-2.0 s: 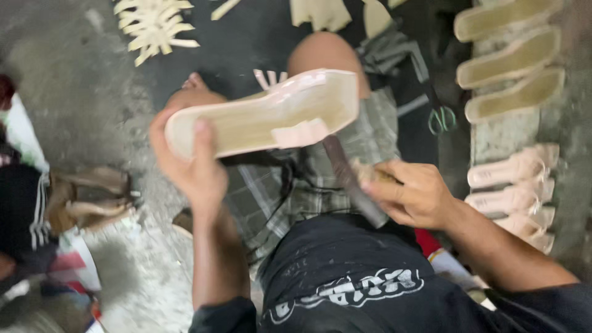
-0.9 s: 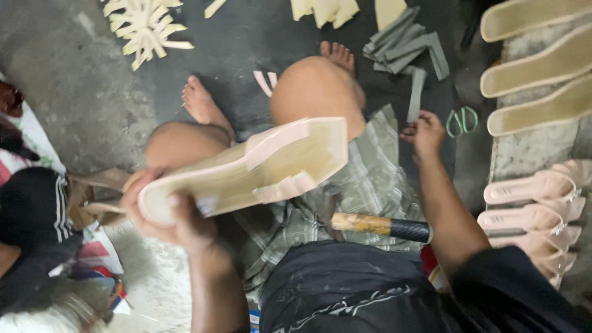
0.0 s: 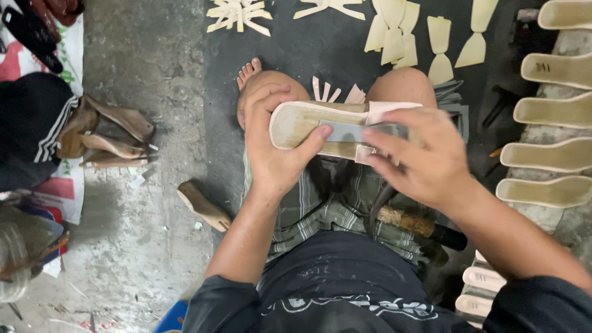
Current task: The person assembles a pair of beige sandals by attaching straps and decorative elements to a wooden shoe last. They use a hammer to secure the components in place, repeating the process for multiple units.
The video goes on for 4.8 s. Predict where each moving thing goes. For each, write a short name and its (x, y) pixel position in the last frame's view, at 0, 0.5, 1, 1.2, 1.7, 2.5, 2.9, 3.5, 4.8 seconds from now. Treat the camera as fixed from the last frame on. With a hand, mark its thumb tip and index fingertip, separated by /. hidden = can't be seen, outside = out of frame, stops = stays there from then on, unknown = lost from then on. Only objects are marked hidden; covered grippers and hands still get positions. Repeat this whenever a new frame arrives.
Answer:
beige sandal with buckle strap: (347, 128) (351, 130) (349, 132) (352, 131) (428, 183) (157, 123) (453, 79) (543, 228) (536, 217)
wooden shoe last: (342, 107) (343, 107) (344, 108) (347, 107) (344, 128) (338, 160) (424, 169) (424, 169) hidden
gray shank strip: (356, 133) (351, 139) (346, 137) (359, 137) (367, 161) hidden hidden hidden hidden
beige sandal sole: (546, 191) (546, 191) (546, 191) (546, 191) (546, 191) (546, 191) (546, 191) (546, 191) (309, 92)
left hand: (327, 127)/(290, 98) (321, 127)/(291, 101) (324, 127)/(292, 102) (323, 125)/(293, 103) (325, 131)/(320, 85) (67, 196)/(88, 88) (380, 149)/(369, 87) outside (320, 151)/(318, 59)
right hand: (375, 154)/(376, 133) (372, 137)/(367, 128) (361, 150)/(362, 136) (387, 149)/(394, 135) (420, 187)/(447, 157) (375, 186)/(361, 136) (510, 164)/(497, 146) (512, 222)/(510, 215) (408, 180)/(421, 161)

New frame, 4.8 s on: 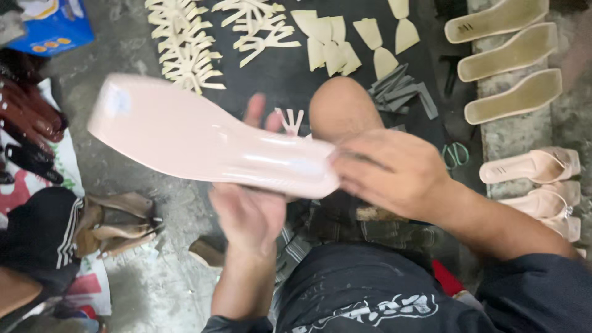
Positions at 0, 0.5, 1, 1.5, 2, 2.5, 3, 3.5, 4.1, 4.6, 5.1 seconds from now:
wooden shoe last: hidden (324, 130) (331, 189) (336, 226) (305, 194) (290, 147) (286, 142) (285, 144) (297, 147) (316, 217) (321, 241)
beige sandal sole: (213, 143) (224, 160) (299, 188) (305, 222) (296, 177) (285, 126) (282, 124) (280, 126) (290, 128) (305, 199) (306, 224)
beige strap with jeweled buckle: (338, 46) (338, 46) (338, 46) (338, 46) (338, 46) (338, 46) (331, 51) (330, 56) (355, 30) (352, 210) (335, 214)
left hand: (224, 191)/(223, 111) (211, 205)/(272, 153) (282, 179)/(324, 170) (307, 197)/(325, 162) (299, 178)/(288, 146) (286, 137)/(274, 123) (283, 137)/(269, 127) (282, 140)/(266, 129) (296, 139)/(281, 116) (301, 169)/(310, 136) (293, 173)/(308, 159)
right hand: (344, 181)/(341, 163) (367, 168)/(364, 133) (371, 169)/(362, 138) (365, 153)/(359, 140) (415, 234)/(421, 206) (325, 43)/(330, 38) (323, 47)/(331, 28) (311, 39)/(322, 35) (360, 19)/(362, 20) (404, 189)/(389, 171) (355, 197)/(349, 180)

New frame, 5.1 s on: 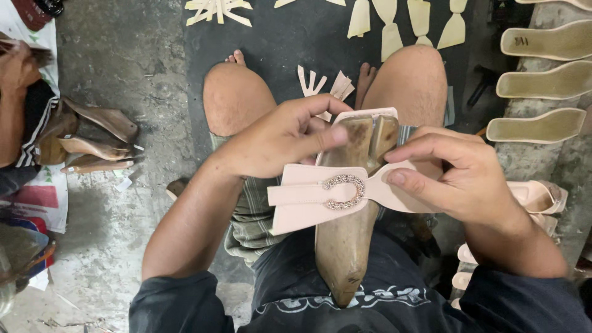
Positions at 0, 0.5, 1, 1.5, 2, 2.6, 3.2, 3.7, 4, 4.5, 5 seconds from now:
wooden shoe last: (350, 213) (344, 212) (340, 218) (341, 221) (365, 224) (388, 239) (391, 243) (397, 223) (399, 241) (347, 192) (298, 207)
beige sandal sole: (347, 190) (344, 190) (341, 195) (340, 202) (367, 202) (380, 188) (391, 193) (374, 189) (390, 202) (353, 170) (326, 195)
beige strap with jeweled buckle: (356, 190) (347, 191) (335, 208) (324, 218) (368, 211) (388, 222) (397, 225) (407, 179) (421, 211) (359, 183) (312, 204)
left hand: (341, 133)/(354, 123) (342, 198)/(344, 124) (328, 215)/(332, 140) (324, 224)/(330, 150) (362, 217)/(357, 135) (356, 189)/(342, 190) (373, 186)/(396, 157) (355, 180)/(361, 194) (374, 213)/(371, 208) (344, 153)/(352, 129) (279, 175)/(307, 146)
right hand: (393, 178)/(392, 157) (387, 183)/(389, 169) (388, 184)/(384, 171) (388, 173)/(393, 157) (425, 209)/(387, 153) (423, 216)/(406, 179) (432, 216)/(403, 185) (439, 158)/(407, 145) (451, 195)/(420, 170) (402, 164)/(376, 137) (354, 202)/(358, 211)

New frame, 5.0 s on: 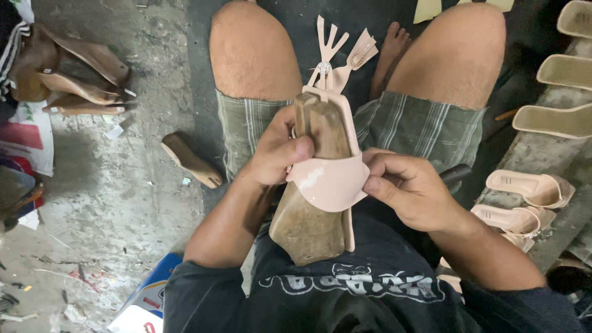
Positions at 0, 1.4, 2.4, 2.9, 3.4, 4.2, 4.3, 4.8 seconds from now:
hammer with wooden handle: (455, 173) hidden (505, 252) (424, 149) (495, 173) (516, 146) (578, 164) (442, 128)
wooden shoe last: (316, 185) (319, 176) (367, 81) (369, 75) (372, 76) (362, 76) (365, 76) (367, 80)
beige sandal sole: (350, 176) (363, 145) (373, 80) (374, 76) (377, 76) (367, 96) stops
beige strap with jeweled buckle: (327, 180) (341, 128) (403, 120) (394, 119) (405, 117) (394, 129) stops
left hand: (303, 148)/(332, 116) (341, 130)/(341, 91) (323, 41)/(304, 20) (326, 34)/(304, 17) (325, 33)/(305, 17) (310, 70)/(287, 44) (310, 70)/(287, 44) (315, 68)/(293, 42)
right hand: (375, 184)/(376, 194) (389, 128)/(390, 108) (488, 239)/(540, 224) (439, 174)/(442, 156) (484, 198)/(500, 171) (520, 174)/(531, 143) (531, 173)/(548, 130) (460, 168)/(462, 137)

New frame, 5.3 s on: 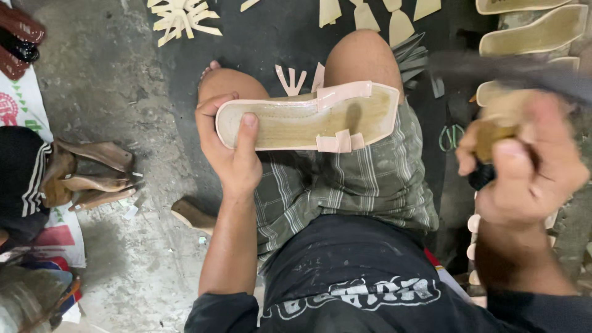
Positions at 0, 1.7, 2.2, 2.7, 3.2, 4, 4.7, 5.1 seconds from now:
hammer with wooden handle: (501, 116) (408, 168) stops
wooden shoe last: (301, 109) (229, 165) (226, 166) (252, 140) (278, 115) (294, 103) (392, 121) (319, 163)
beige sandal sole: (310, 120) (286, 152) (289, 151) (292, 140) (294, 132) (306, 127) (363, 103) (231, 133)
beige strap with jeweled buckle: (340, 142) (307, 138) (303, 135) (318, 145) (329, 152) (339, 145) (376, 163) (250, 157)
gray shank strip: hidden (440, 69) (442, 72) (463, 81) (443, 60) (302, 125) hidden hidden
left hand: (250, 115)/(230, 101) (197, 134)/(161, 114) (201, 129)/(167, 107) unknown
right hand: (481, 135)/(462, 125) (440, 71)/(448, 67) (432, 76)/(447, 75) (452, 76)/(462, 80) (451, 79)/(455, 65) (327, 136)/(326, 123) (371, 183)/(419, 131) (334, 203)/(319, 166)

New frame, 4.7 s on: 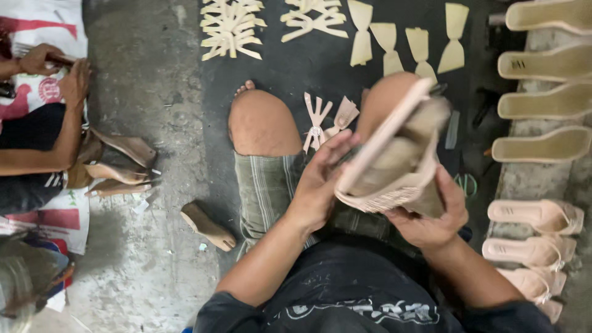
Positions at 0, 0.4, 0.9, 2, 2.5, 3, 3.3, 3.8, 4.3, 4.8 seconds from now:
wooden shoe last: (412, 157) (338, 186) (328, 236) (328, 236) (328, 236) (302, 220) (336, 168) (358, 185) (365, 216) (328, 190)
beige sandal sole: (384, 139) (261, 147) (280, 175) (547, 176) stops
beige strap with jeweled buckle: (388, 196) (275, 170) (242, 168) (565, 178) stops
beige sandal sole: (541, 147) (541, 147) (541, 147) (541, 147) (470, 82) (212, 140) (236, 131) (331, 172) (337, 202) (325, 167)
left hand: (336, 157)/(341, 126) (185, 175)/(246, 111) (198, 164)/(272, 110) (309, 180)/(315, 159) (357, 169)/(359, 124) (144, 127)/(166, 79) (193, 165)/(217, 132) (316, 155)/(360, 157) (331, 166)/(365, 163) (325, 139)/(317, 121)
right hand: (390, 207)/(440, 166) (352, 222)/(346, 184) (385, 212)/(365, 195) (512, 149)/(508, 145) (485, 158)/(499, 152) (348, 254)/(334, 223) (390, 201)/(394, 168) (409, 172)/(404, 147) (402, 139)/(397, 132) (429, 49)/(428, 46)

